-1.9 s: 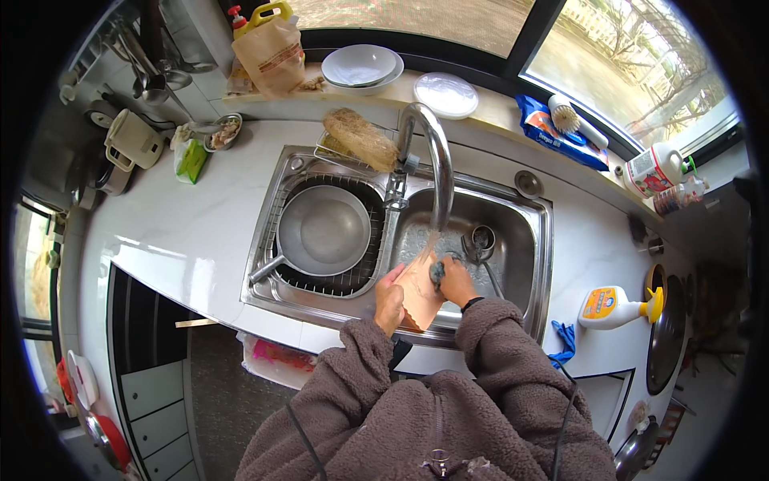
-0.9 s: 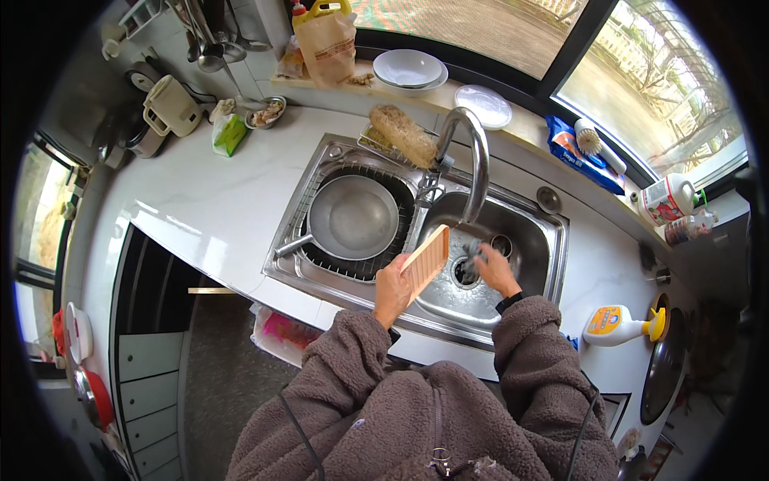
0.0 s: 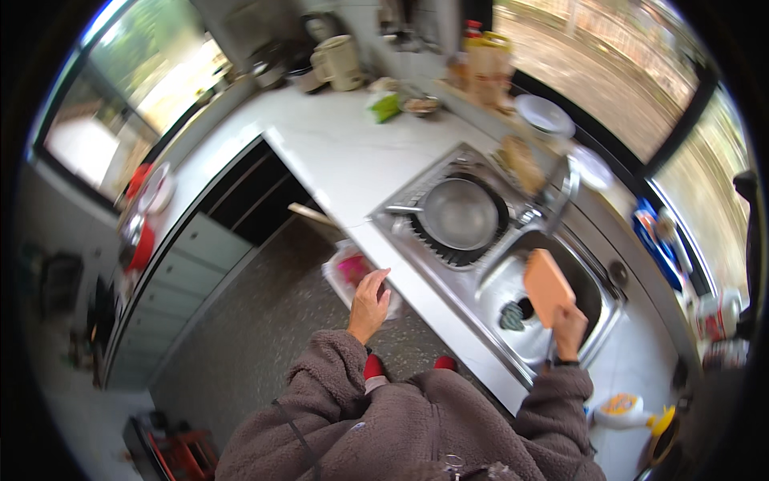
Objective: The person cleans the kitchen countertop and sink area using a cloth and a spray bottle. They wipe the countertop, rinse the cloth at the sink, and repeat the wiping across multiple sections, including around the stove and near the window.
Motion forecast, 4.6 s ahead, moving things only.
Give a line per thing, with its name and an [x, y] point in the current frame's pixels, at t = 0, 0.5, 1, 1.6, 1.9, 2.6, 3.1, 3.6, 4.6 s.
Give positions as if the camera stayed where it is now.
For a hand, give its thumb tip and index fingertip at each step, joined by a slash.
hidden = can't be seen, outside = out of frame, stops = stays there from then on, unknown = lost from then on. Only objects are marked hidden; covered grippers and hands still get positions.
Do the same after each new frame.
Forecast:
orange plastic tray: [548, 286] [516, 257] [270, 197] [140, 288] [122, 309] [124, 309] stops
left hand: [388, 293]/[388, 270] [248, 372]/[239, 363] [208, 362]/[201, 356] [199, 409]/[194, 409] [168, 395]/[164, 395] [134, 352]/[132, 349] [129, 321]/[128, 322] [131, 320]/[130, 322] [134, 323]/[134, 325]
right hand: [561, 308]/[561, 311] [529, 281]/[527, 290] [275, 208]/[279, 212] [146, 280]/[151, 283] [128, 306]/[132, 309] [130, 312]/[133, 314] stops

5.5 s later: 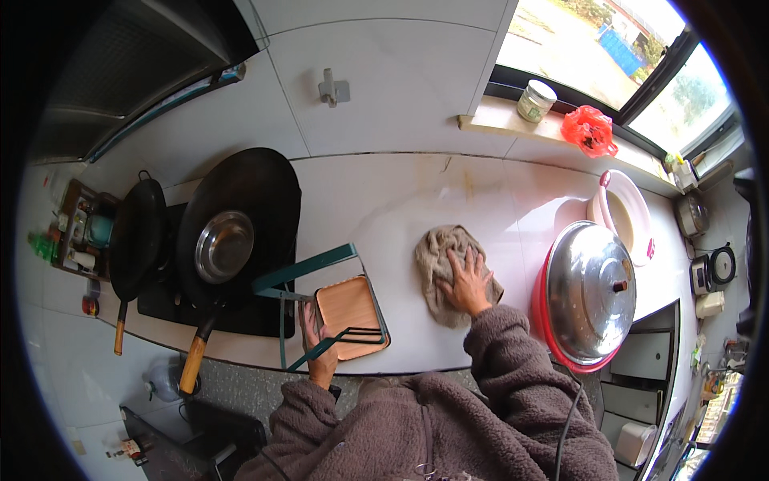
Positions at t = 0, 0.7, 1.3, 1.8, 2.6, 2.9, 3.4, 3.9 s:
dark green wire rack: [320, 305] [321, 316] [321, 318] [318, 325] [306, 267] [306, 267] hidden hidden
beige towel: [452, 272] [444, 188] [428, 226] [438, 178] [530, 360] [587, 440] [626, 477] [636, 459]
left hand: [329, 328]/[308, 305] [320, 332]/[298, 310] [324, 335]/[307, 314] [315, 339]/[301, 319] [338, 372]/[325, 339] [455, 401]/[476, 381] [587, 414]/[596, 413] [639, 445]/[641, 442]
right hand: [439, 285]/[450, 252] [440, 192]/[441, 173] [421, 240]/[418, 214] [438, 181]/[433, 165] [532, 361]/[525, 346] [593, 432]/[594, 418] [630, 476]/[636, 465] [631, 468]/[634, 462]

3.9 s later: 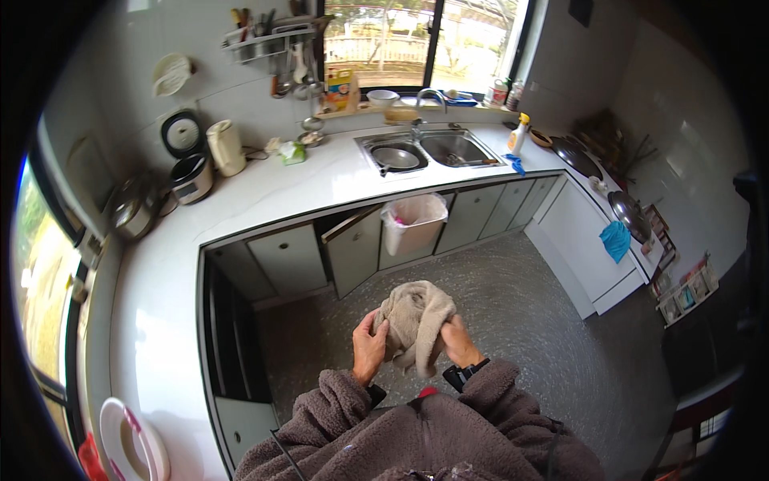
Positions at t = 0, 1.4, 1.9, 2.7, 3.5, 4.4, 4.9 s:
small green scrubbing cloth: hidden [450, 180] [450, 180] [448, 197] [443, 198] outside outside
beige towel: [415, 325] [451, 181] [452, 176] [446, 175] [446, 175] hidden hidden
white spray bottle with yellow trigger: [518, 135] [518, 135] [518, 135] [526, 138] [501, 125] [400, 426] outside
left hand: [389, 320]/[386, 309] [427, 190]/[420, 176] [448, 175]/[444, 167] [445, 195]/[439, 194] [448, 194]/[436, 195] outside outside
right hand: [435, 317]/[425, 306] [496, 179]/[497, 179] [520, 144]/[534, 141] [535, 131]/[534, 129] [507, 122]/[500, 119] [392, 439]/[374, 447] unknown

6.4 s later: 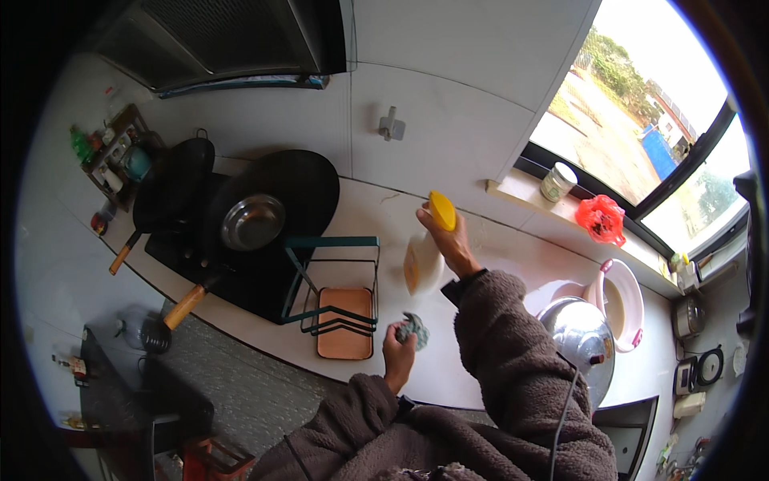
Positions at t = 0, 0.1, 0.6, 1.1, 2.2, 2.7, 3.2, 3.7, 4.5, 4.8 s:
small green scrubbing cloth: [412, 329] [414, 335] [433, 298] [473, 255] [473, 256] [428, 213] [463, 228] [420, 225] [432, 222] [421, 222]
white spray bottle with yellow trigger: [428, 247] [409, 230] [389, 217] stops
left hand: [412, 332]/[407, 325] [414, 336]/[409, 329] [437, 307]/[431, 291] [434, 336]/[424, 302] [439, 342]/[423, 304] [426, 350]/[422, 312] [440, 342]/[425, 304] unknown
right hand: [419, 212]/[426, 208] [396, 197]/[405, 190] [439, 285]/[444, 274] [455, 268]/[474, 255] [465, 274]/[474, 255] [417, 228]/[422, 212] [450, 246]/[450, 225] [430, 241]/[422, 223] [430, 248]/[420, 229] [425, 250]/[412, 234]

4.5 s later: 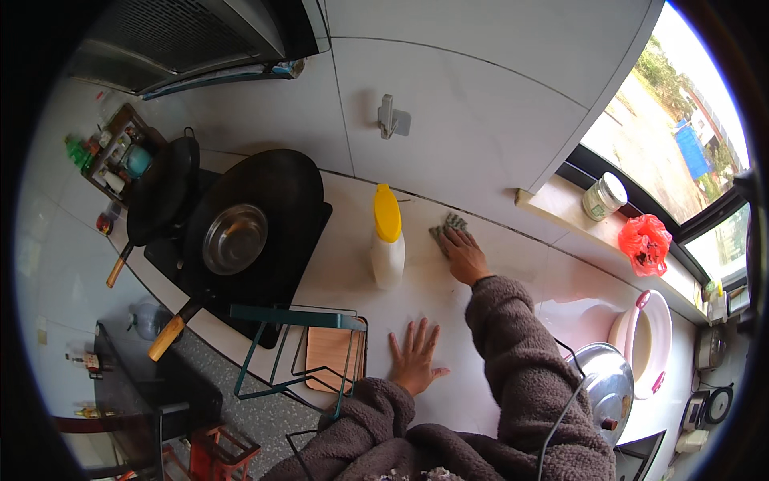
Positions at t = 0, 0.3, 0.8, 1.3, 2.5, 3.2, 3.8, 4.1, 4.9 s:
small green scrubbing cloth: [449, 230] [437, 229] [438, 249] [394, 209] [501, 188] [536, 185] [531, 182] [519, 171] [531, 163]
left hand: [447, 371]/[436, 327] [448, 372]/[437, 328] [448, 373]/[436, 329] [444, 375]/[434, 331] [441, 374]/[433, 332] [439, 374]/[434, 331] [426, 370]/[427, 330] [418, 362]/[419, 332] [428, 369]/[432, 328]
right hand: [445, 261]/[434, 238] [439, 263]/[425, 243] [446, 266]/[432, 246] [401, 237]/[387, 219] [476, 188]/[504, 182] [519, 165]/[548, 177] [505, 148]/[533, 169] [496, 146]/[532, 164] [509, 148]/[532, 157]

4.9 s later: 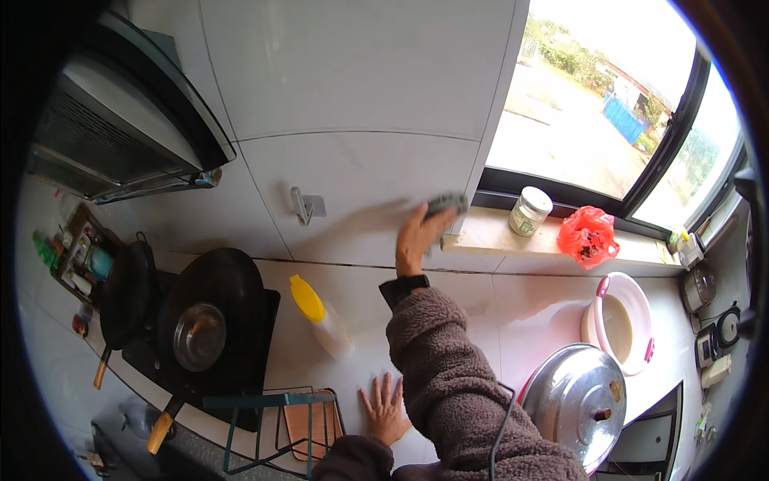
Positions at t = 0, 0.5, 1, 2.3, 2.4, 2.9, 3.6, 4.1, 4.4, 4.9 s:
small green scrubbing cloth: [446, 207] [443, 200] [435, 230] [457, 213] [455, 214] [410, 192] [389, 174] [404, 209] [371, 195] [344, 169]
left hand: [410, 419]/[400, 382] [415, 417]/[400, 379] [421, 415]/[401, 379] [421, 416]/[399, 376] [421, 416]/[399, 376] [423, 416]/[399, 375] stops
right hand: [421, 200]/[447, 199] [422, 210]/[431, 214] [426, 216]/[435, 219] [437, 213]/[447, 217] [435, 214]/[445, 220] [385, 209]/[406, 201] [366, 206]/[393, 178] [387, 215]/[413, 190] [357, 220]/[377, 189] [343, 207]/[356, 173]

